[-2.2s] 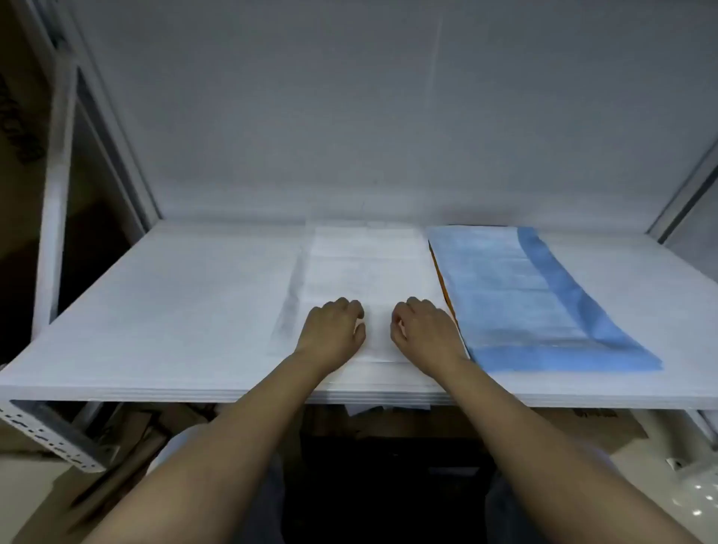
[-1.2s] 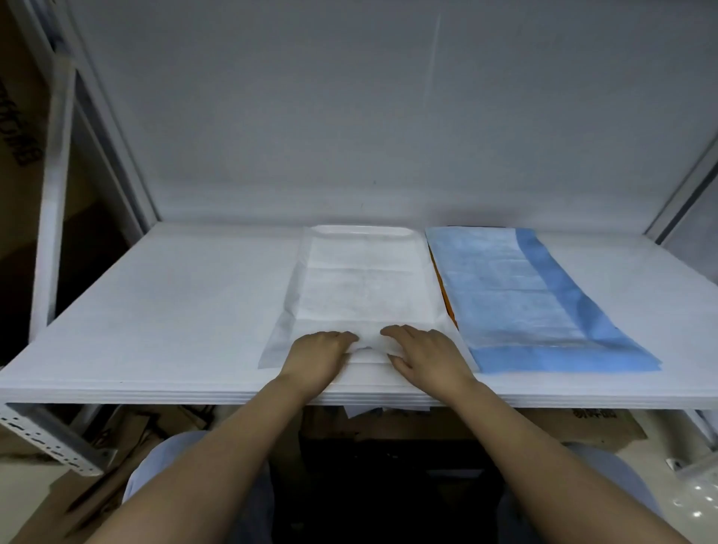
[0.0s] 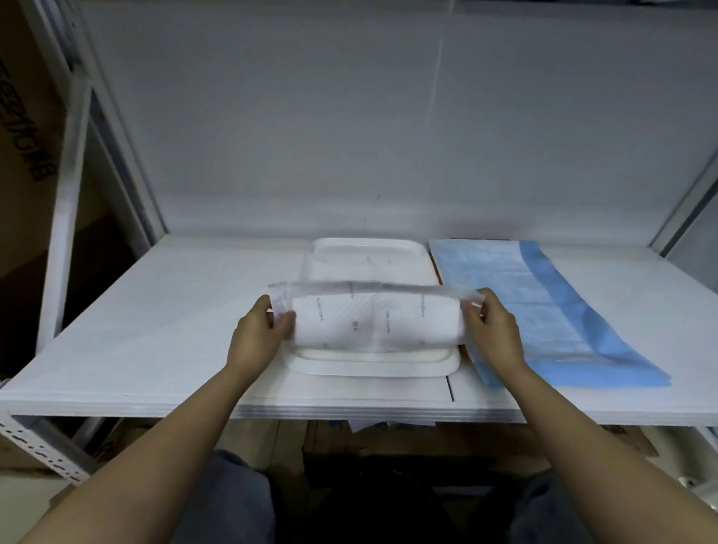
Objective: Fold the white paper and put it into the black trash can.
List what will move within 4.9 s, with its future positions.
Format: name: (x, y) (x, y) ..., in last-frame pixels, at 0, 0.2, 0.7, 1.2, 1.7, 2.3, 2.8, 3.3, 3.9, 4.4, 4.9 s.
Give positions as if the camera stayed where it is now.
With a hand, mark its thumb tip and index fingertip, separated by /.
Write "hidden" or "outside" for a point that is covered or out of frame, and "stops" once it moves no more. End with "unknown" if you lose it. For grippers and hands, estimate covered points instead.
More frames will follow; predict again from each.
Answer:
white paper sheet: (372, 312) (372, 312) (369, 312) (369, 308) (369, 310) (364, 306) (362, 294) (368, 302) (375, 318) (366, 328) (362, 326)
left hand: (289, 312)/(278, 320) (301, 314)/(289, 317) (287, 309)/(281, 317) (364, 335)/(356, 308) (322, 330)/(322, 308) (356, 353)/(348, 340) (359, 323)/(355, 312) (344, 325)/(329, 310) (327, 323)/(311, 291) (299, 329)/(312, 300) (344, 353)/(340, 328)
right hand: (467, 301)/(465, 303) (456, 285)/(457, 287) (447, 301)/(445, 287) (361, 339)/(366, 313) (398, 338)/(397, 322) (399, 345)/(400, 332) (401, 317)/(400, 314) (402, 370)/(392, 359) (361, 390)/(365, 383) (379, 405)/(365, 384) (381, 399)/(370, 385)

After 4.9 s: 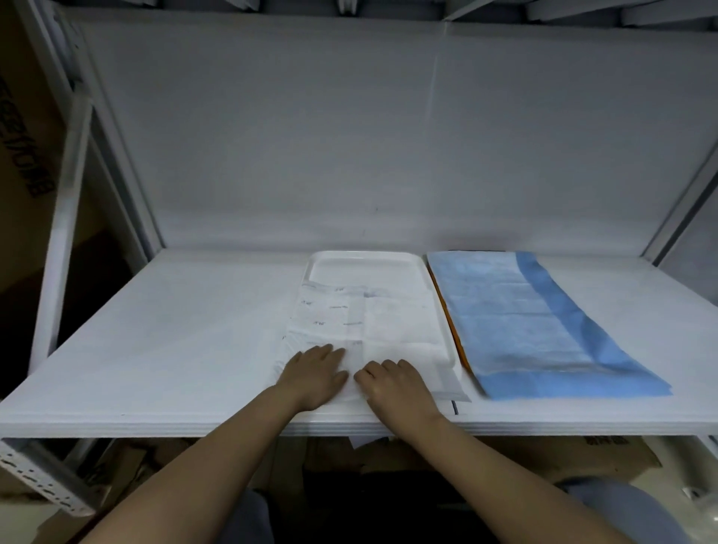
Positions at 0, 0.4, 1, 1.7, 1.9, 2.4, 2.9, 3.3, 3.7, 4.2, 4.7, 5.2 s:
white paper sheet: (363, 340) (366, 344) (367, 344) (357, 343) (351, 333) (330, 348) (337, 347) (336, 349) (336, 346) (338, 349) (363, 351) (379, 336)
left hand: (346, 367)/(341, 341) (423, 402)/(408, 355) (428, 342)/(429, 350) (379, 296)/(401, 308) (351, 302)/(358, 308) (303, 346)/(295, 316) (334, 352)/(336, 326) (326, 358)/(316, 334) (337, 377)/(334, 352) (328, 412)/(326, 356) (330, 372)/(323, 369) (338, 336)/(326, 346)
right hand: (384, 414)/(373, 399) (456, 413)/(447, 390) (457, 316)/(443, 329) (368, 308)/(351, 309) (327, 320)/(317, 314) (330, 370)/(344, 339) (341, 356)/(344, 333) (345, 359)/(356, 333) (341, 381)/(347, 349) (358, 403)/(353, 362) (409, 357)/(409, 357) (404, 332)/(413, 319)

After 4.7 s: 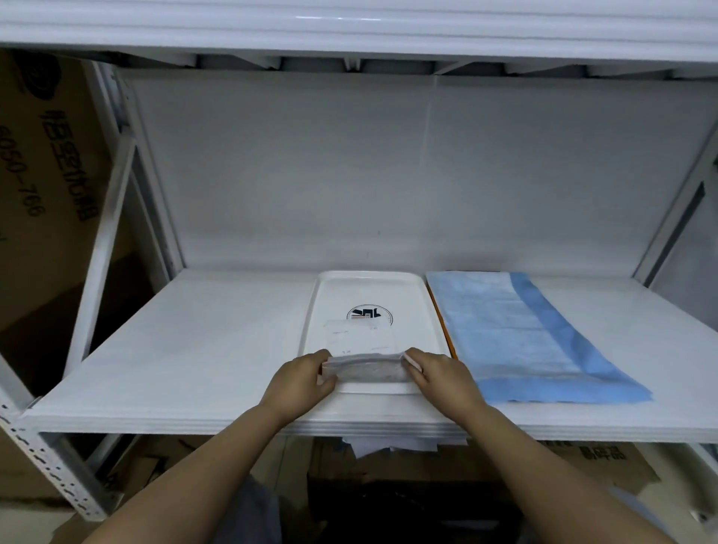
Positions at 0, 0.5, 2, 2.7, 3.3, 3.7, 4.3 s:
white paper sheet: (363, 353) (379, 342) (374, 354) (373, 350) stops
left hand: (334, 372)/(328, 370) (342, 342)/(331, 349) (358, 341)/(345, 319) (347, 371)/(344, 349) (364, 373)/(362, 353) (363, 366)/(357, 344) (359, 366)/(362, 334)
right hand: (404, 357)/(405, 359) (401, 338)/(410, 327) (388, 340)/(402, 322) (394, 366)/(397, 347) (387, 369)/(382, 351) (379, 371)/(380, 343) (393, 357)/(383, 348)

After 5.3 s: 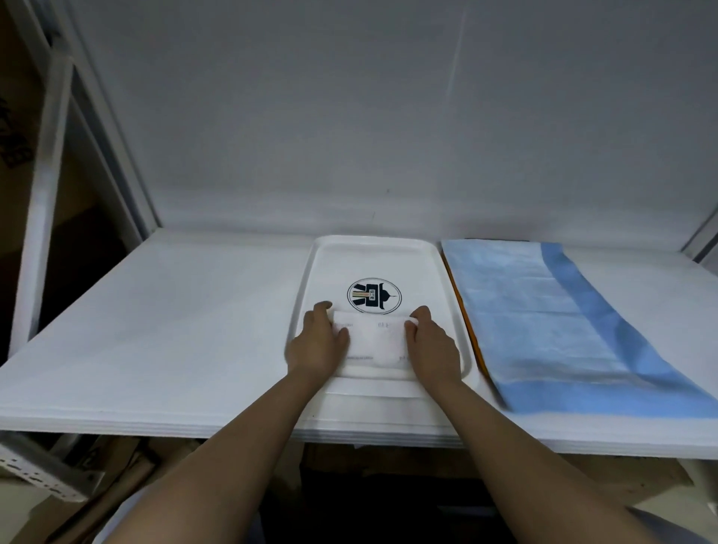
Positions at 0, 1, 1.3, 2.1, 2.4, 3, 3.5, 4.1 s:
white paper sheet: (374, 340) (375, 349) (375, 347) (378, 353) (376, 343) (374, 351) (392, 412) (410, 520)
left hand: (341, 327)/(329, 305) (367, 335)/(367, 311) (366, 331)/(360, 308) (366, 355)/(371, 323) (350, 335)/(364, 323) (356, 357)/(370, 342) (385, 376)/(384, 341) (391, 475)/(391, 455)
right hand: (413, 318)/(415, 322) (381, 335)/(386, 313) (384, 337)/(390, 313) (395, 358)/(382, 327) (401, 336)/(376, 318) (396, 331)/(405, 306) (411, 360)/(408, 344) (412, 485)/(420, 455)

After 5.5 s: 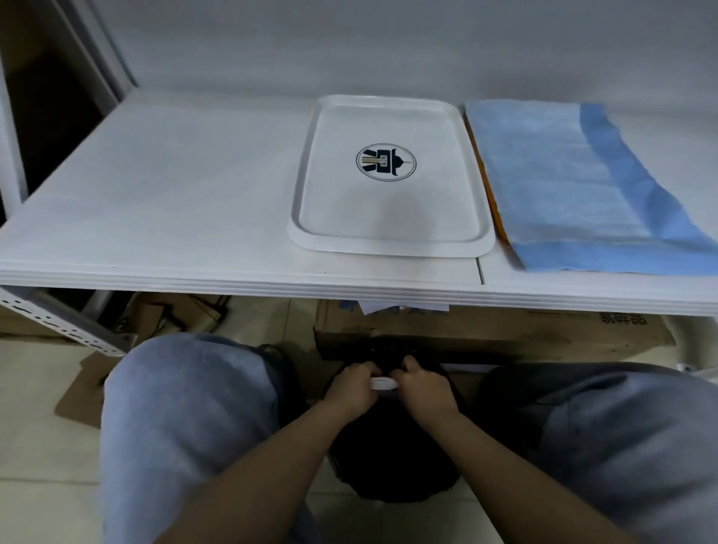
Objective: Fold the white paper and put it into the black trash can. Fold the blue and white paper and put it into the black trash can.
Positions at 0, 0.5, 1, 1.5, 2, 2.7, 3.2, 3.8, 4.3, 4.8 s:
left hand: (375, 383)/(378, 370) (385, 411)/(389, 381) (389, 413)/(387, 390) (396, 380)/(389, 378) (427, 291)/(419, 291) (501, 203)/(507, 182) (518, 262)/(536, 208) (507, 256)/(519, 223) (517, 248)/(525, 206) (563, 174)/(569, 166)
right hand: (393, 383)/(393, 375) (393, 391)/(386, 393) (390, 385)/(396, 378) (404, 371)/(398, 375) (435, 298)/(431, 306) (538, 206)/(528, 200) (529, 267)/(534, 211) (562, 262)/(535, 216) (581, 211)/(549, 213) (602, 198)/(582, 190)

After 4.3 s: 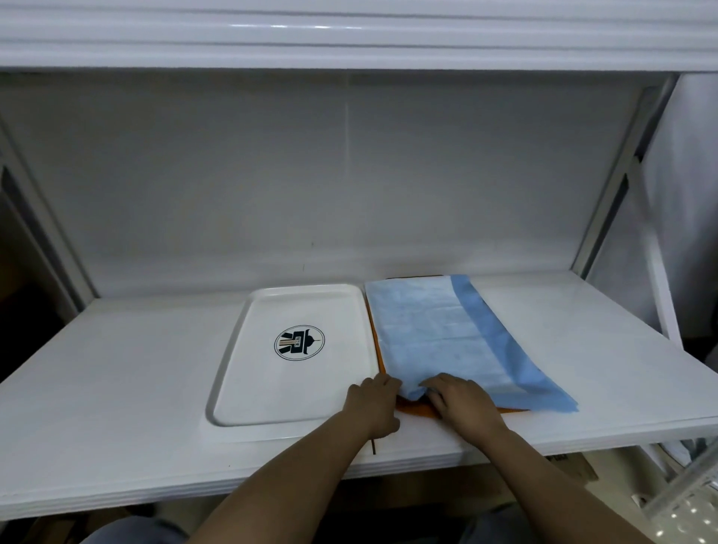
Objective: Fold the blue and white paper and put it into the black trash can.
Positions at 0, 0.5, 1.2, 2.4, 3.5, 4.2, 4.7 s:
blue and white paper sheet: (451, 343) (446, 341) (395, 350) (401, 331) (389, 351) (398, 351) (398, 345)
left hand: (396, 415)/(399, 375) (412, 352)/(419, 343) (345, 405)/(344, 395) (328, 334)/(326, 344) (323, 343)/(321, 326) (362, 343)/(350, 326) (378, 370)/(372, 337)
right hand: (426, 382)/(417, 379) (434, 372)/(427, 363) (442, 399)/(434, 394) (438, 282)/(437, 285) (408, 301)/(411, 282) (411, 336)/(421, 325) (404, 389)/(391, 364)

